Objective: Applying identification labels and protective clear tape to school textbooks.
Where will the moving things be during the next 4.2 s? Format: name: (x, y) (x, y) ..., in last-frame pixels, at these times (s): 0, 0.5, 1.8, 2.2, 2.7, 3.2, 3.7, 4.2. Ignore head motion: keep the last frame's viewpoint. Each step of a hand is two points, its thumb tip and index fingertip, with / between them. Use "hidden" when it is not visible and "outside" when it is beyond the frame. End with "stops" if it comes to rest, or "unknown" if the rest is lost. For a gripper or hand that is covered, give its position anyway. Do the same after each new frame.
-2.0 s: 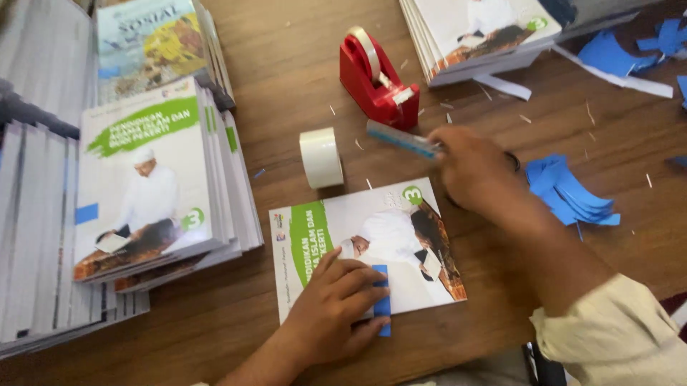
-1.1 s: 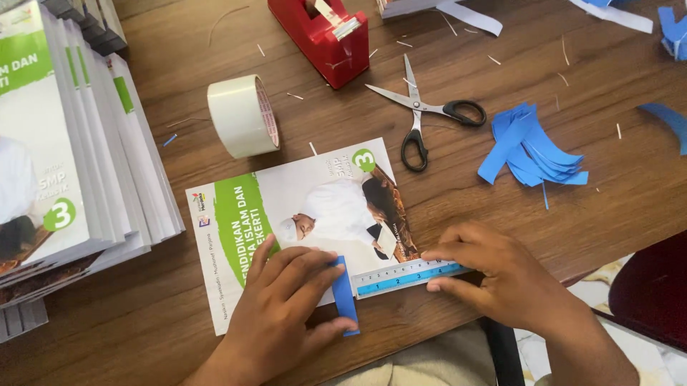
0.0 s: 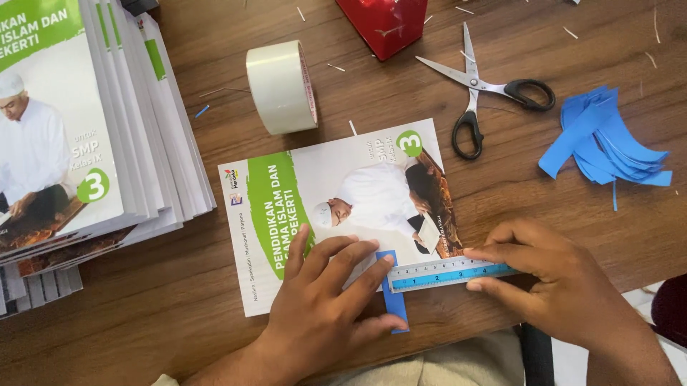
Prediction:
blue and silver ruler: (464, 270) (465, 268) (466, 269) (466, 270) (466, 269) (468, 269) (449, 211) (446, 213)
left hand: (412, 326)/(388, 263) (412, 320)/(388, 259) (414, 323)/(390, 263) (414, 322)/(389, 262) (413, 321)/(389, 261) (414, 325)/(387, 261) (413, 340)/(391, 269) (405, 343)/(387, 273)
right hand: (476, 288)/(464, 249) (477, 288)/(466, 249) (477, 290)/(464, 250) (478, 289)/(465, 250) (476, 288)/(466, 250) (484, 287)/(472, 248) (452, 233)/(455, 188) outside

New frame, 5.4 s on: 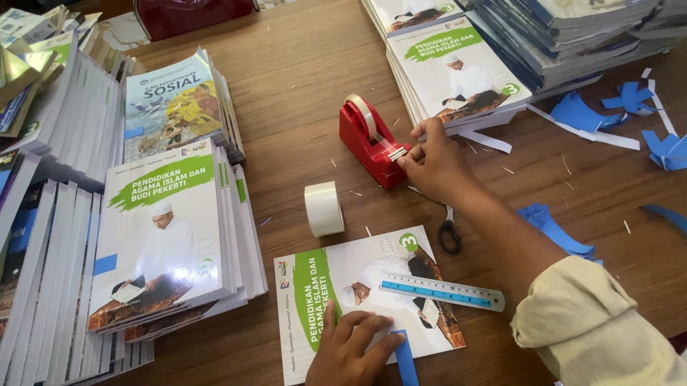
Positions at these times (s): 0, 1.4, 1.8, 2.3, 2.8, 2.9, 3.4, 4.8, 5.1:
wide roll of clear tape: (324, 209) (324, 209) (324, 209) (324, 209) (324, 209) (324, 209) (324, 209) (360, 274) (371, 293)
left hand: (395, 352)/(398, 337) outside/(395, 326) outside/(396, 323) outside/(395, 324) (414, 383)/(387, 315) (404, 364)/(377, 308) (316, 235)/(306, 209) (336, 278)/(349, 253) (355, 299)/(364, 291)
right hand: (402, 161)/(415, 140) (416, 339)/(394, 309) (412, 334)/(390, 307) (423, 328)/(405, 301) (416, 323)/(417, 309) (423, 321)/(421, 306) (361, 247)/(356, 227) (369, 261)/(344, 235) (374, 259)/(349, 240)

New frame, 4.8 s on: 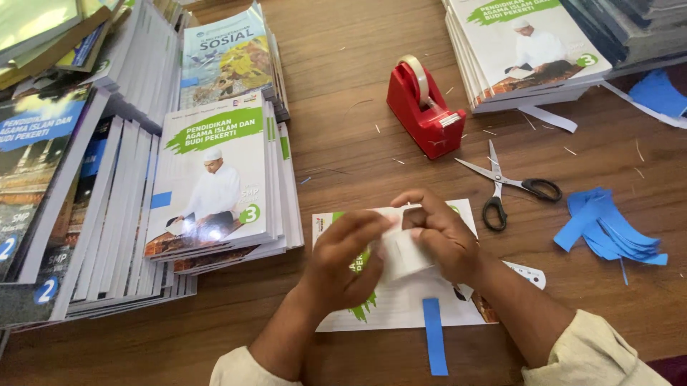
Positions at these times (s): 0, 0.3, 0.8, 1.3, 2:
blue and silver ruler: (511, 272) (511, 272) (488, 268) (529, 250) (529, 261)
wide roll of clear tape: (404, 247) (413, 266) (410, 265) (409, 289) outside
white and green textbook: (399, 270) (399, 270) (399, 270) (399, 270) (389, 229)
blue paper label strip: (435, 337) (435, 337) (435, 337) (435, 337) (426, 287)
left hand: (381, 247)/(397, 223) (398, 269)/(408, 263) (397, 271)/(397, 273) (380, 296)/(379, 293) (400, 375)/(394, 371)
right hand: (412, 236)/(389, 207) (418, 236)/(393, 213) (470, 261)/(461, 234) (508, 290)/(516, 265) (453, 282)/(448, 253)

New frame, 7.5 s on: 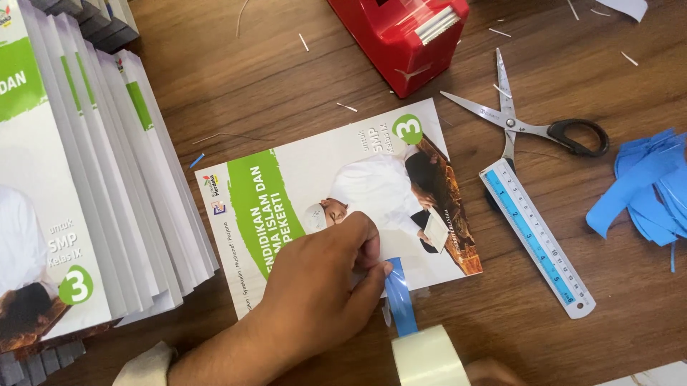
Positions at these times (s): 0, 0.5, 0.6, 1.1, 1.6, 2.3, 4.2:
wide roll of clear tape: hidden hidden hidden (439, 351) (432, 381) outside hidden
white and green textbook: (338, 209) (338, 209) (338, 209) (338, 209) (338, 209) (374, 235) (388, 299)
blue paper label strip: (400, 298) (400, 298) (400, 298) (400, 298) (400, 298) (426, 308) (387, 239)
left hand: (383, 269)/(367, 261) (377, 265)/(367, 256) (368, 273)/(376, 264) (373, 328)/(404, 282) (370, 325)/(407, 303) (388, 352)/(380, 337) (382, 315)/(394, 238)

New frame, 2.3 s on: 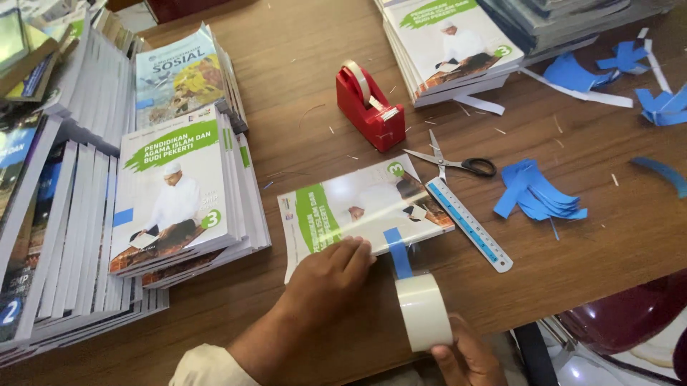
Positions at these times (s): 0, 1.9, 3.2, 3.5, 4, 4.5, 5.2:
wide roll of clear tape: (424, 312) hidden (354, 223) (372, 245) (377, 248) (386, 246) (382, 236)
black-handled scissors: (441, 163) (441, 163) (441, 163) (441, 163) (441, 163) (451, 164) (467, 238)
white and green textbook: (365, 214) (381, 273) (389, 273) (410, 269) (416, 269) (416, 262) (416, 262)
blue paper label strip: (398, 253) (379, 234) (338, 263) (373, 296) (377, 300) stops
left hand: (371, 256)/(366, 247) (370, 257)/(376, 210) (373, 320)/(331, 271) (423, 372)/(378, 311) (373, 308)/(350, 227) (389, 286)/(392, 212) (386, 257)/(383, 204)

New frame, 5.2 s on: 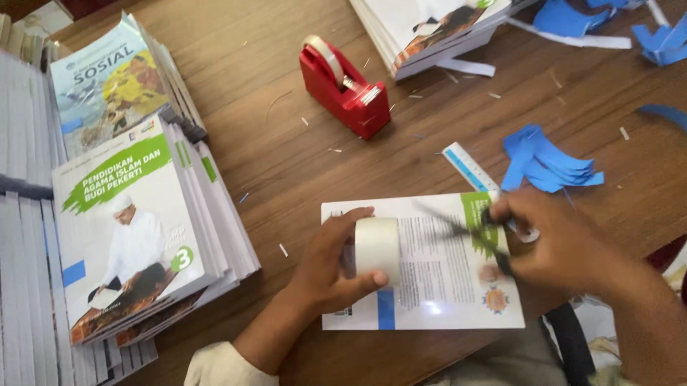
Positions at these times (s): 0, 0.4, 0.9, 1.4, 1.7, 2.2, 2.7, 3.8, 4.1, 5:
wide roll of clear tape: (377, 252) (376, 248) (376, 249) (376, 248) (375, 247) (377, 247) (362, 235) (461, 117) stops
black-handled scissors: (468, 231) (469, 309) (434, 297) (423, 295) (425, 295) (427, 294) (436, 300) (472, 137) stops
left hand: (385, 279)/(371, 215) (379, 257)/(372, 221) (379, 252)/(371, 224) (377, 253)/(370, 220) (377, 252)/(369, 219) (379, 254)/(370, 220) (355, 230)/(363, 212) (424, 200)/(420, 155) (372, 251)/(370, 215) (379, 283)/(368, 231)
right hand: (487, 270)/(491, 224) (491, 358)/(511, 310) (464, 340)/(475, 287) (454, 335)/(468, 283) (456, 334)/(470, 285) (458, 321)/(477, 286) (468, 339)/(461, 276) (492, 188)/(490, 170) (433, 354)/(418, 314) (409, 369)/(393, 305)

